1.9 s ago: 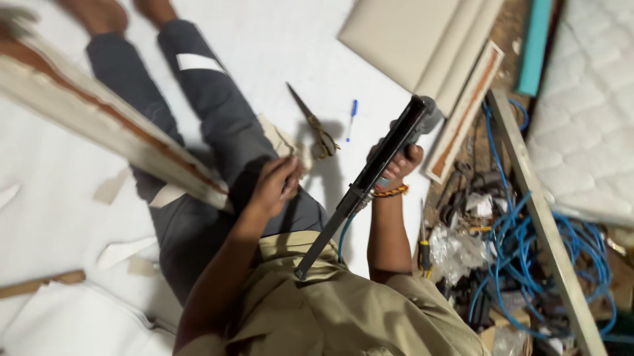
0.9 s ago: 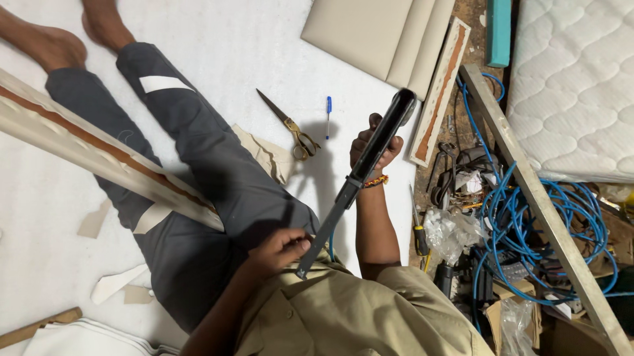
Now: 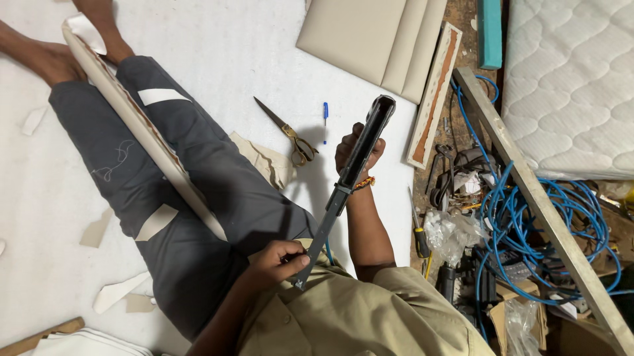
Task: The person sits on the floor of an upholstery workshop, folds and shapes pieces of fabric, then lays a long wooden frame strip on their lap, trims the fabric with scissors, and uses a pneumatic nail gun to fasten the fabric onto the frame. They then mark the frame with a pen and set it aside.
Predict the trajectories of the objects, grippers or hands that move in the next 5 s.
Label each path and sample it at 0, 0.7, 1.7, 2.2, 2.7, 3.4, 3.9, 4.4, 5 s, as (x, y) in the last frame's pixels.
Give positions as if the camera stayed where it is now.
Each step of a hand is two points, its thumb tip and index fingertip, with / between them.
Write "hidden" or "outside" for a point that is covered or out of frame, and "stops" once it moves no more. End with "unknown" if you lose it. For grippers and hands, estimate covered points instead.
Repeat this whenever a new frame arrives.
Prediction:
pneumatic staple gun: (365, 146) (342, 149) (256, 168) (242, 165) (250, 166) (277, 165) (274, 159) (270, 151) (279, 151)
small strip of metal staples: hidden hidden (269, 222) (257, 217) (301, 224) (270, 146) hidden hidden hidden
left hand: (308, 261)/(306, 265) (271, 237)/(282, 248) (264, 208)/(266, 212) (249, 204)/(253, 208) (269, 201)/(268, 210) (308, 211)/(306, 221) (307, 206)/(303, 216) (307, 193)/(308, 201) (301, 191)/(309, 192)
right hand: (379, 141)/(368, 139) (360, 138)/(329, 124) (273, 147)/(262, 158) (261, 228)/(261, 214) (301, 234)/(296, 222) (270, 152)/(271, 146) (268, 149)/(263, 140) (316, 183)/(316, 181) (303, 202)/(307, 187)

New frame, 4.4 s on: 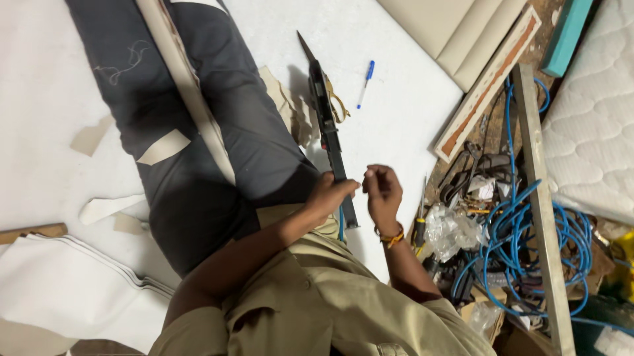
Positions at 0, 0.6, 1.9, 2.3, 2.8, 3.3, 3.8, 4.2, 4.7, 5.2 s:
pneumatic staple gun: (326, 121) (343, 128) (325, 134) (322, 136) (321, 142) (318, 139) (318, 134) (313, 133) (319, 123) (320, 117)
small strip of metal staples: hidden hidden (345, 199) (359, 198) (333, 128) hidden hidden hidden hidden hidden
left hand: (356, 183)/(354, 191) (354, 181)/(361, 184) (335, 195)/(333, 189) (332, 200)/(336, 199) (341, 205)/(340, 207) (340, 203)/(339, 204) (341, 201)/(339, 204) (337, 185)/(331, 178) (254, 177)/(268, 169) (225, 140)/(252, 131)
right hand: (368, 174)/(368, 171) (359, 200)/(368, 185) (348, 203)/(347, 194) (360, 200)/(358, 192) (334, 129)/(337, 125) (323, 128)/(323, 124) (341, 111)/(340, 116) (321, 109)/(299, 121) (331, 112)/(320, 116) (322, 131)/(329, 124)

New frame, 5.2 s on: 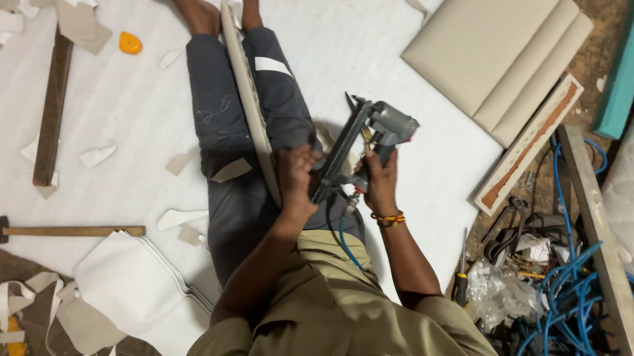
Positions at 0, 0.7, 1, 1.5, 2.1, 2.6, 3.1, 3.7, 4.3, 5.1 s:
pneumatic staple gun: (369, 138) (408, 167) (396, 173) (406, 210) stops
long wooden frame strip wrapped in beige fabric: (249, 104) (248, 101) (242, 89) (238, 124) (257, 186) (302, 179) (304, 167) (299, 163) (333, 163) (273, 174)
left hand: (289, 151)/(311, 147) (259, 67)/(228, 50) (246, 71)/(223, 53) (261, 180)/(239, 154) (258, 213)/(217, 157) (309, 202)/(266, 151) (306, 190)/(266, 144) (307, 177)/(266, 135) (325, 190)/(337, 158) (278, 220)/(258, 136)
right hand: (370, 151)/(376, 147) (400, 177)/(411, 171) (383, 180)/(396, 172) (303, 172)/(307, 147) (303, 180)/(300, 162) (304, 179)/(296, 185) (316, 169)/(291, 172) (318, 184)/(309, 176) (357, 188)/(355, 196) (278, 185)/(281, 178)

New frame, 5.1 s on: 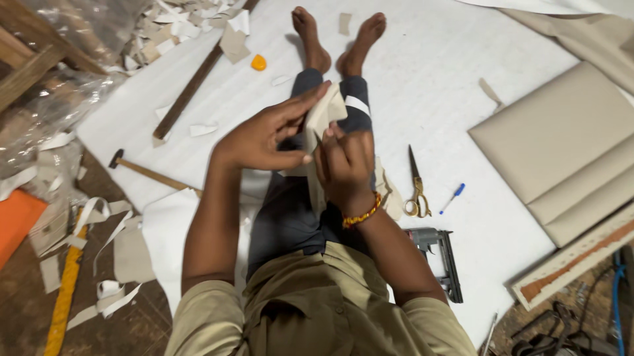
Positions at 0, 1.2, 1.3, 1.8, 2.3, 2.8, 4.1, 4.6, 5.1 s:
pneumatic staple gun: (437, 256) (422, 243) (420, 240) (436, 229) (375, 207) (371, 202) (405, 190) (412, 261) (405, 266)
long wooden frame strip wrapped in beige fabric: (321, 133) (323, 123) (326, 117) (321, 136) (324, 157) (325, 155) (329, 150) (276, 97) (364, 114)
left hand: (313, 159)/(325, 87) (319, 97)/(327, 80) (325, 99)/(330, 75) (327, 132)/(329, 99) (330, 155)/(337, 120) (333, 149)/(330, 104) (340, 145)/(342, 133) (295, 113)/(281, 102) (298, 128)/(312, 111)
right hand: (323, 140)/(327, 131) (391, 243)/(413, 236) (394, 235)/(415, 233) (424, 238)/(429, 237) (351, 232)/(360, 215) (349, 226)/(355, 215) (384, 213)/(390, 206) (401, 256)/(406, 255) (392, 112)/(399, 95)

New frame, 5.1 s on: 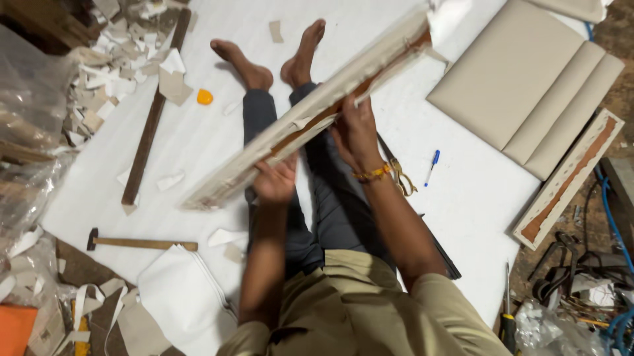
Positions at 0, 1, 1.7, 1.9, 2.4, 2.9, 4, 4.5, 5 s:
long wooden frame strip wrapped in beige fabric: (317, 111) (287, 143) (274, 171) (290, 189) (389, 268) (404, 276) (396, 278) (392, 285) (389, 285)
left hand: (250, 150)/(261, 126) (133, 163)/(158, 99) (293, 163)/(290, 128) (307, 180)/(281, 147) (459, 343)/(473, 300) (471, 343)/(480, 334) (475, 355)/(471, 349) outside/(471, 351) outside/(459, 346)
right hand: (345, 99)/(348, 78) (290, 158)/(285, 140) (275, 102)/(268, 109) (295, 136)/(278, 136) outside/(526, 333) (489, 354)/(504, 343) outside outside (464, 346)/(465, 351)

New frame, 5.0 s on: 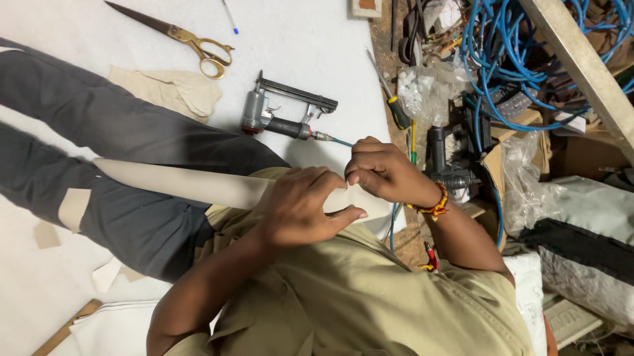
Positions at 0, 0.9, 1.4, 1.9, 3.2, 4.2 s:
long wooden frame strip wrapped in beige fabric: (248, 192) (240, 187) (238, 182) (88, 257) (50, 187) outside
left hand: (361, 217)/(342, 188) (345, 220)/(318, 178) (302, 200)/(274, 161) (106, 252)/outside (37, 207)/outside outside
right hand: (349, 180)/(354, 180) (326, 166)/(327, 168) (304, 142)/(304, 142) (98, 208)/(115, 213) (66, 147)/(66, 156) outside

